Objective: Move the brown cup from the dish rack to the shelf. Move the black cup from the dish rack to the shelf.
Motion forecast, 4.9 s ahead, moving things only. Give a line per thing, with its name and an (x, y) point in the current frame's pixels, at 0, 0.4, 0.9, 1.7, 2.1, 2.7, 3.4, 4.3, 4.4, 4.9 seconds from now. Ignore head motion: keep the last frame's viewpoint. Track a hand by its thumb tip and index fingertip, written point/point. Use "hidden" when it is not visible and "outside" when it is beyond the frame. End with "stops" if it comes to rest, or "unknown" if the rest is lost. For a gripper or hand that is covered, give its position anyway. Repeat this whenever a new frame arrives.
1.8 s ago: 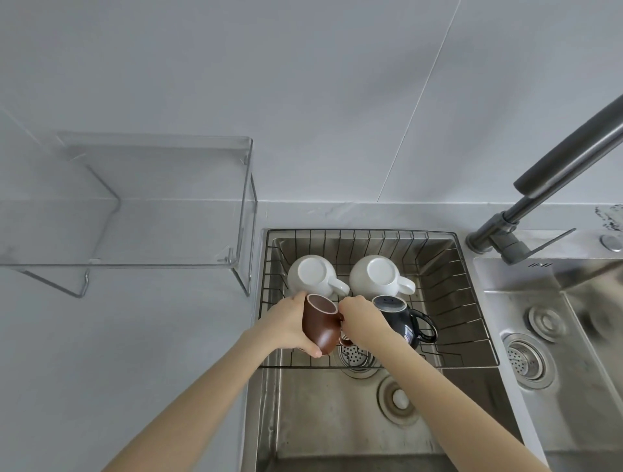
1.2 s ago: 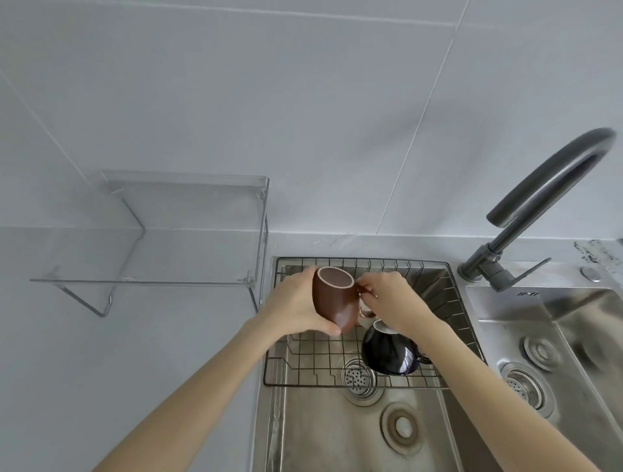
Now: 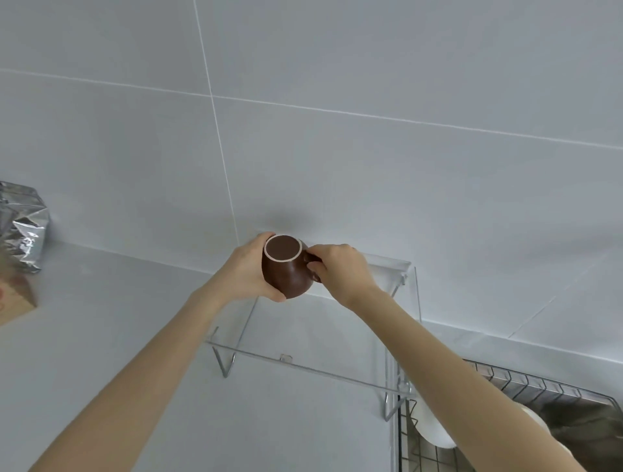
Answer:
brown cup: (287, 266) (277, 260) stops
black cup: outside outside outside outside outside outside (442, 292) (368, 277) stops
left hand: (285, 300)/(283, 241) (270, 292)/(279, 240) (267, 295)/(274, 242) (537, 458)/(517, 409) outside outside (480, 324)/(450, 272) (381, 297)/(374, 256) (381, 298)/(375, 257) (383, 300)/(356, 248)
right hand: (317, 262)/(314, 270) (303, 256)/(300, 264) (302, 262)/(295, 260) (576, 430)/(573, 431) outside outside (497, 295)/(484, 284) (402, 281)/(393, 274) (401, 282)/(393, 275) (403, 281)/(395, 266)

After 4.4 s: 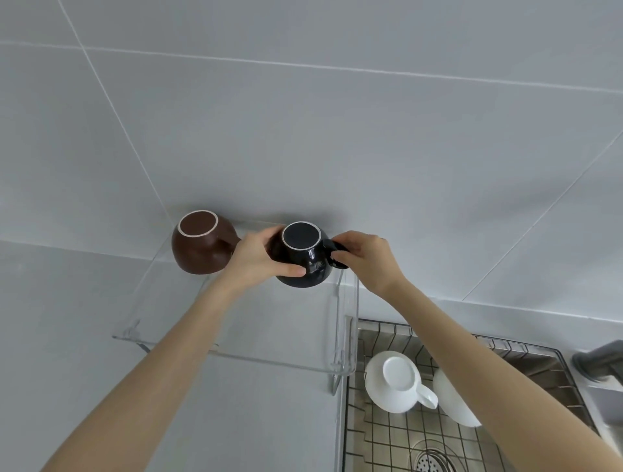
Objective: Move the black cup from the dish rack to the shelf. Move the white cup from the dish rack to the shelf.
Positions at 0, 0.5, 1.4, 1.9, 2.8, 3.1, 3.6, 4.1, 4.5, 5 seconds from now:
white cup: (393, 381) (393, 381) (397, 381) (394, 381) (414, 297) (277, 278) (180, 297) (172, 300) stops
left hand: (310, 275)/(305, 230) (314, 276)/(291, 222) (400, 404)/(396, 342) (397, 408)/(395, 346) (443, 353)/(403, 252) (285, 335)/(271, 230) (167, 340)/(168, 259) (159, 339)/(160, 267) (157, 343)/(165, 266) (255, 307)/(243, 255)
right hand: (338, 255)/(330, 248) (340, 254)/(333, 238) (437, 392)/(430, 377) (425, 397)/(422, 393) (473, 318)/(485, 314) (321, 294)/(322, 290) (207, 302)/(209, 299) (200, 305)/(205, 299) (199, 307)/(205, 300) (297, 305)/(296, 280)

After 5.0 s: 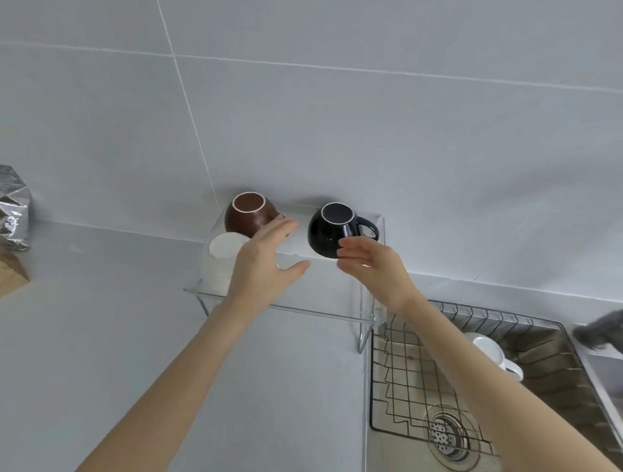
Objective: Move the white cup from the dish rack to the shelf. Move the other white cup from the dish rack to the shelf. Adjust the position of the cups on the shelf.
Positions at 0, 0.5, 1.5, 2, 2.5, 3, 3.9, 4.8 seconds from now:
white cup: (486, 353) (486, 353) (483, 349) (441, 264) (333, 267) (328, 277) stops
left hand: (306, 263)/(297, 222) (482, 360)/(469, 309) (487, 372)/(471, 321) (438, 300)/(429, 237) (329, 300)/(327, 242) (320, 308)/(322, 263) (308, 247)/(303, 210) (250, 226)/(253, 200)
right hand: (340, 263)/(337, 244) (531, 327)/(526, 314) (515, 363)/(513, 352) (486, 272)/(485, 259) (366, 275)/(369, 264) (356, 281)/(359, 270) (352, 249)/(347, 231) (291, 222)/(285, 222)

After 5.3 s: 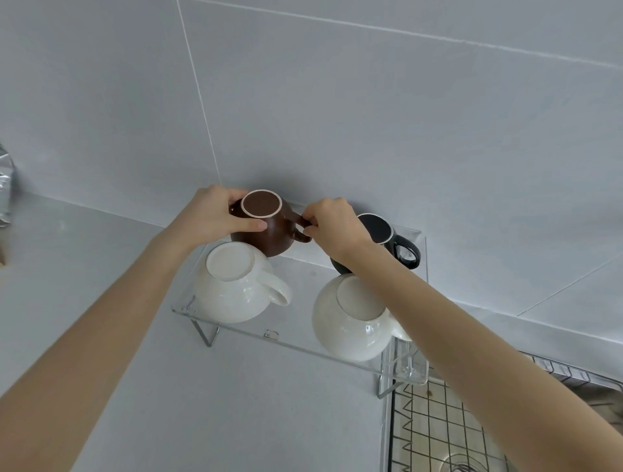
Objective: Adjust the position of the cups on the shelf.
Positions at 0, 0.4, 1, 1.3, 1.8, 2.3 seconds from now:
left hand: (265, 228)/(266, 202) (264, 229)/(266, 201) (369, 260)/(362, 213) (362, 259)/(378, 221) (362, 258)/(376, 218) (362, 257)/(374, 216)
right hand: (315, 227)/(307, 227) (315, 228)/(310, 227) (423, 255)/(414, 241) (422, 261)/(410, 251) stops

